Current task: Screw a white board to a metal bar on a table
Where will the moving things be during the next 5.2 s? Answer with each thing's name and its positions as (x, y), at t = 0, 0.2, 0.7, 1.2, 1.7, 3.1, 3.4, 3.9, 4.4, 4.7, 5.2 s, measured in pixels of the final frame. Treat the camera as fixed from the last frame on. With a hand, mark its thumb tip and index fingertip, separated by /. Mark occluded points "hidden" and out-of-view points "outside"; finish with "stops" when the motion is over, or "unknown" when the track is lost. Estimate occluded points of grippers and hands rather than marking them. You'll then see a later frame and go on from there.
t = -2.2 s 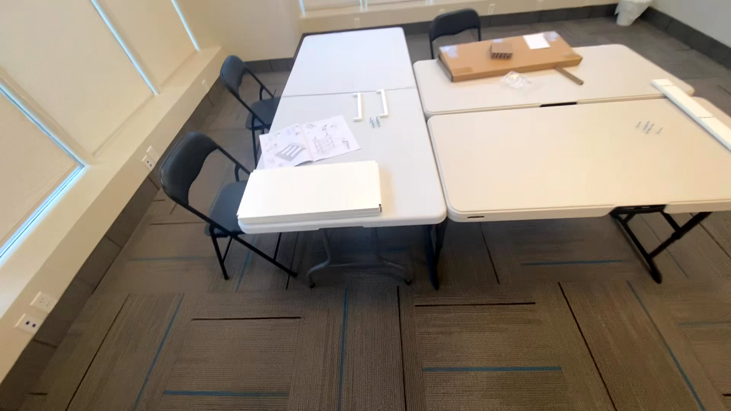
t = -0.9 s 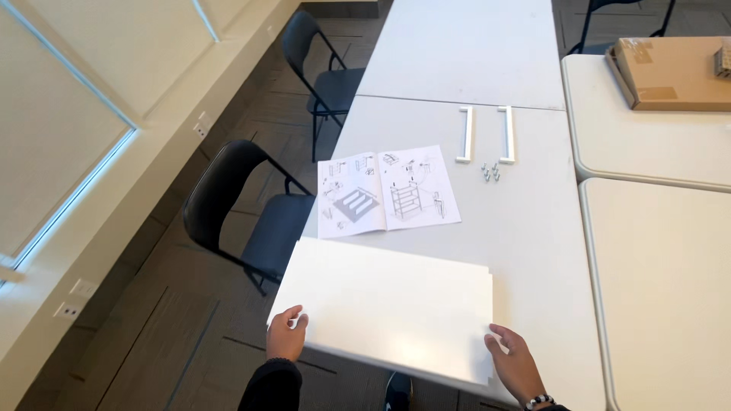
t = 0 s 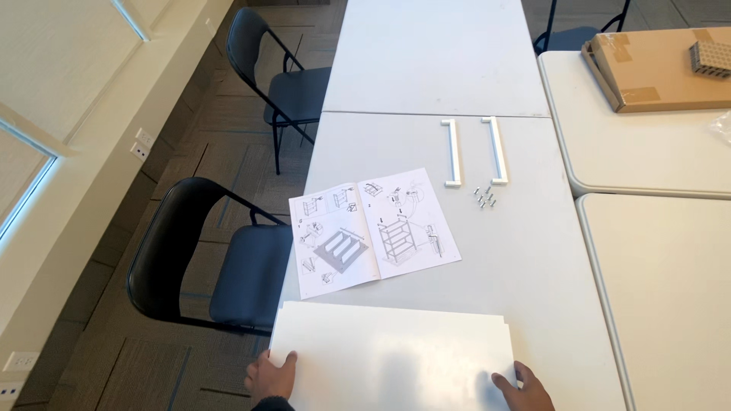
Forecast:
white shelf board: (394, 363) (395, 363) (448, 348) (635, 342) outside outside stops
left hand: (293, 351)/(266, 354) (294, 352)/(269, 353) (343, 324)/(316, 319) (519, 325)/(492, 319) (663, 329)/(626, 325) (599, 376)/(588, 364) (563, 369)/(556, 357) (537, 338)/(531, 322) (619, 359)/(611, 327) (648, 366)/(641, 323) (676, 377)/(681, 324)
right hand: (495, 375)/(516, 365) (497, 375)/(519, 366) (564, 354)/(575, 345) outside outside (724, 359)/(711, 326) (665, 354)/(654, 318) (633, 345)/(641, 307) (653, 364)/(637, 310) (649, 362)/(640, 311) outside

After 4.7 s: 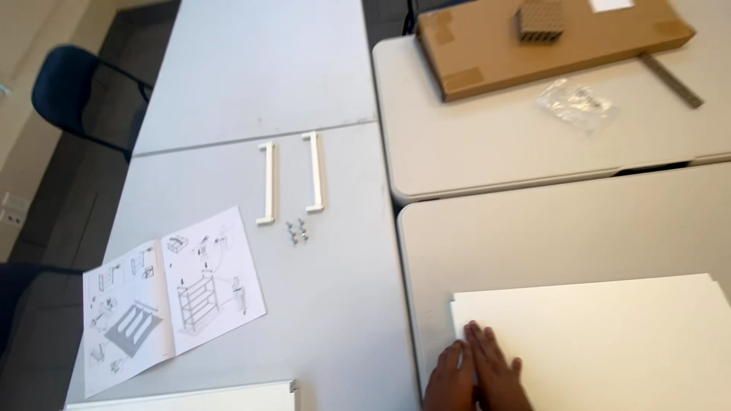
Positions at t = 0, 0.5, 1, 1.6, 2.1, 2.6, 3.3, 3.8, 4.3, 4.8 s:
left hand: (476, 394)/(468, 345) (512, 396)/(505, 340) (504, 374)/(499, 336) outside outside outside outside outside outside outside
right hand: (478, 389)/(466, 331) outside/(683, 399) outside outside outside outside outside outside outside outside

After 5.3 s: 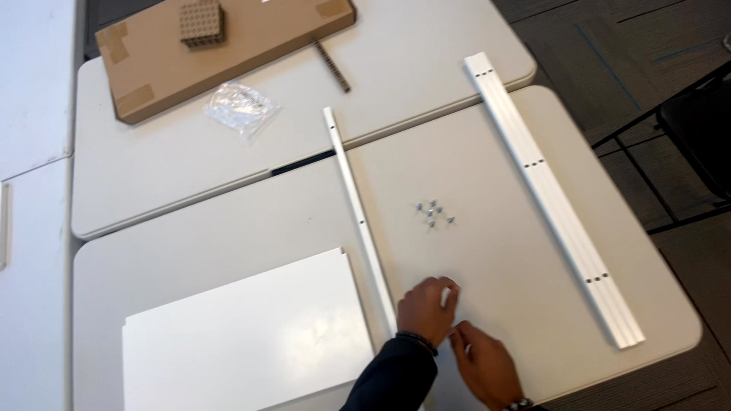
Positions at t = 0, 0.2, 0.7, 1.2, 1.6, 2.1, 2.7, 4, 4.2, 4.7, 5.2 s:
white metal bar with holes: (541, 162) (541, 162) (538, 169) (548, 163) (552, 170) (485, 199) (318, 308) (70, 340) (70, 340) (63, 334) (30, 281)
left hand: (454, 288)/(449, 280) (540, 291)/(534, 294) (607, 284)/(595, 269) (621, 247)/(591, 228) (621, 222)/(573, 185) (530, 259)/(497, 223) (341, 393)/(311, 339) (100, 397)/(90, 364) (94, 395)/(88, 363) (67, 406)/(73, 388) outside/(17, 406)
right hand: (454, 335)/(456, 342) (553, 300)/(551, 308) (610, 288)/(612, 283) (615, 280)/(612, 257) (614, 296)/(610, 272) (531, 333)/(527, 309) outside outside outside outside (37, 408)/(36, 394)

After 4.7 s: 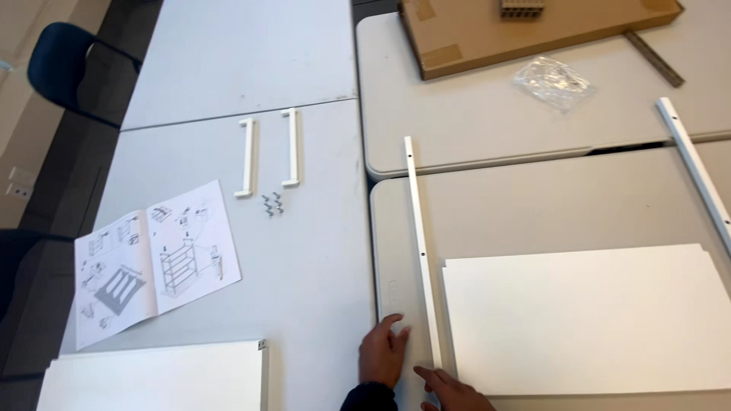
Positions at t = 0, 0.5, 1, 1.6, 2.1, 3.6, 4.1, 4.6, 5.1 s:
small silver screw: (280, 210) (280, 210) (280, 210) (301, 244) (409, 292) hidden (405, 276) stops
small silver screw: (279, 203) (279, 203) (279, 203) (279, 203) (279, 203) (274, 208) (376, 362) outside hidden
left hand: (406, 330)/(400, 314) (335, 370)/(316, 316) (316, 346)/(313, 316) (333, 364)/(321, 314) (326, 368)/(318, 312) unknown
right hand: (419, 407)/(415, 367) (360, 324)/(351, 310) (278, 223)/(282, 215) (297, 243)/(300, 242) (405, 295)/(405, 289) (275, 210)/(274, 208) (372, 360)/(370, 360) outside outside/(475, 405)

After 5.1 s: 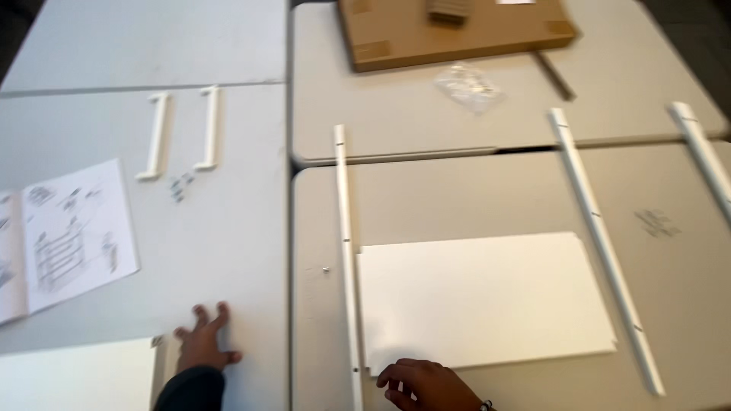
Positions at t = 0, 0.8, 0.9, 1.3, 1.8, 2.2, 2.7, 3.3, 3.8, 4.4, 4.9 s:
small silver screw: hidden (662, 225) (662, 225) (667, 222) (620, 211) stops
small silver screw: hidden (667, 228) (667, 228) (667, 228) (667, 228) (667, 228) (660, 309) (668, 316) stops
left hand: (239, 355)/(227, 303) (545, 298)/(540, 251) (554, 302)/(551, 242) (552, 299)/(551, 238) (551, 297)/(550, 237) (552, 295)/(550, 236) (552, 296)/(552, 235) (544, 298)/(545, 256) (505, 325)/(484, 298) (485, 348)/(452, 311) (543, 288)/(529, 257)
right hand: (397, 393)/(386, 388) (663, 278)/(651, 277) (671, 263)/(662, 262) (655, 228)/(655, 226) (618, 217)/(615, 214) (671, 226)/(686, 224) (665, 304)/(658, 303) (659, 343)/(659, 333) (590, 334)/(595, 295) (562, 367)/(582, 320) (569, 396)/(574, 344)

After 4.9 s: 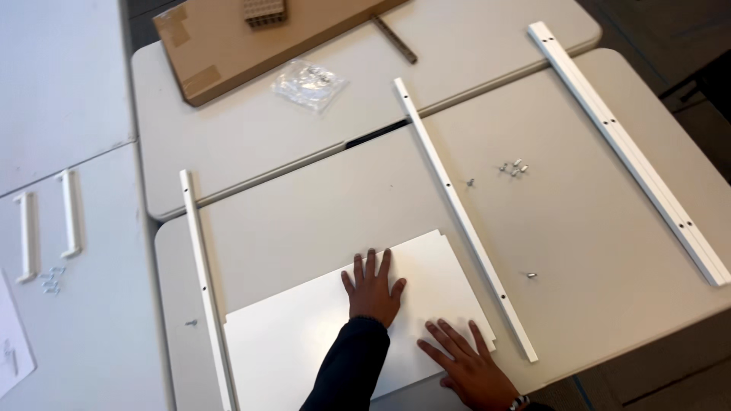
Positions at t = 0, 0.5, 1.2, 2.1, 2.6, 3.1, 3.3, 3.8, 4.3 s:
white shelf board: (354, 333) (359, 333) (353, 336) (340, 313) (368, 339) (378, 353) (380, 354) (381, 355) (378, 360)
white metal bar with holes: (455, 202) (455, 202) (455, 202) (457, 199) (430, 196) (423, 201) stops
left hand: (402, 283)/(386, 254) (391, 288)/(386, 260) (433, 372)/(428, 335) (406, 293)/(418, 293) (394, 335)/(413, 323) (396, 355)/(414, 341) (398, 360)/(416, 344) (403, 359)/(421, 348) (405, 364)/(421, 353)
right hand: (445, 384)/(421, 339) (436, 381)/(418, 379) (425, 362)/(411, 351) (510, 345)/(522, 321) (495, 344)/(492, 312) (496, 339)/(489, 307) (496, 343)/(488, 310) (498, 343)/(489, 316) (498, 346)/(491, 320)

